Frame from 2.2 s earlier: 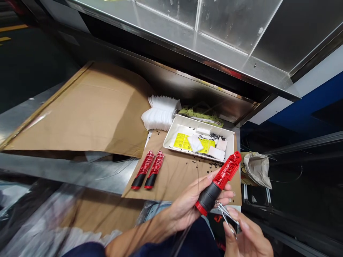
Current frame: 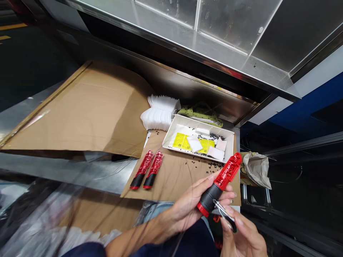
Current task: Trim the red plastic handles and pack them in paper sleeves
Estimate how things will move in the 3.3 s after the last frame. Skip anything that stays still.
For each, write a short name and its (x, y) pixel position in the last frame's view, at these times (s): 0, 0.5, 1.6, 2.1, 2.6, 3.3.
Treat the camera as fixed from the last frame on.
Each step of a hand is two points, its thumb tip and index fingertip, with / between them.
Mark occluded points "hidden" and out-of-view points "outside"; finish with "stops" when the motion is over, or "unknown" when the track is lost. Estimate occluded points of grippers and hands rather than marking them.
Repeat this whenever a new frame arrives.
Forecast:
red plastic handle with black grip: (219, 184) (218, 184) (202, 171) (182, 187) (186, 182) (183, 183)
small metal nippers: (223, 213) (224, 211) hidden (210, 181) stops
white wiping pad: (216, 153) (216, 153) (216, 153) (216, 153) (209, 150) (174, 186)
left hand: (217, 176)/(227, 173) (216, 174)/(226, 175) (197, 167)/(208, 166) (181, 191)/(184, 184) (187, 188)/(183, 186) (175, 177)/(182, 185)
right hand: (224, 219)/(231, 224) (221, 220)/(233, 219) (230, 192)/(232, 175) (219, 163)/(217, 161) (216, 151)/(215, 146) (186, 183)/(184, 173)

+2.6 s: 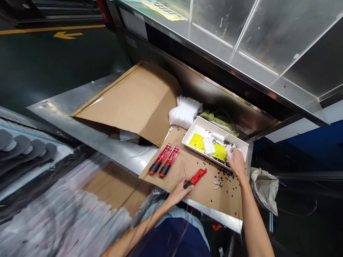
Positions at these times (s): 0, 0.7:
white wiping pad: (229, 152) (195, 176)
left hand: (196, 185)/(191, 183) (186, 172)/(190, 182)
right hand: (229, 157)/(228, 153) (195, 181)/(195, 171)

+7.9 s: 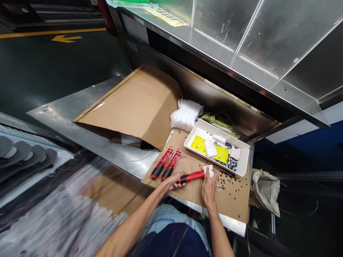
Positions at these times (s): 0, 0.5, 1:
red plastic handle with black grip: (191, 177) (193, 177) (198, 180)
white wiping pad: (208, 171) (206, 174) (218, 184)
left hand: (188, 171)/(188, 181) (190, 170)/(187, 179) (193, 181)/(193, 177)
right hand: (206, 177)/(205, 168) (206, 177)/(205, 170) (217, 186)/(215, 181)

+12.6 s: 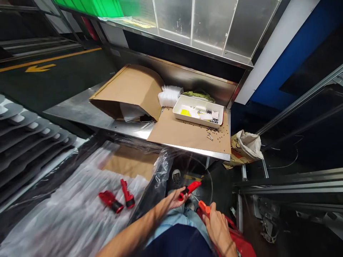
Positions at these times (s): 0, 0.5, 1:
red plastic handle with black grip: (190, 188) (186, 196) (190, 183)
orange utility knife: (205, 208) (211, 202) (209, 206)
left hand: (190, 189)/(189, 186) (182, 190)/(186, 194) (186, 180)/(186, 191)
right hand: (209, 215)/(211, 206) (214, 209)/(216, 205) (214, 214)/(215, 206)

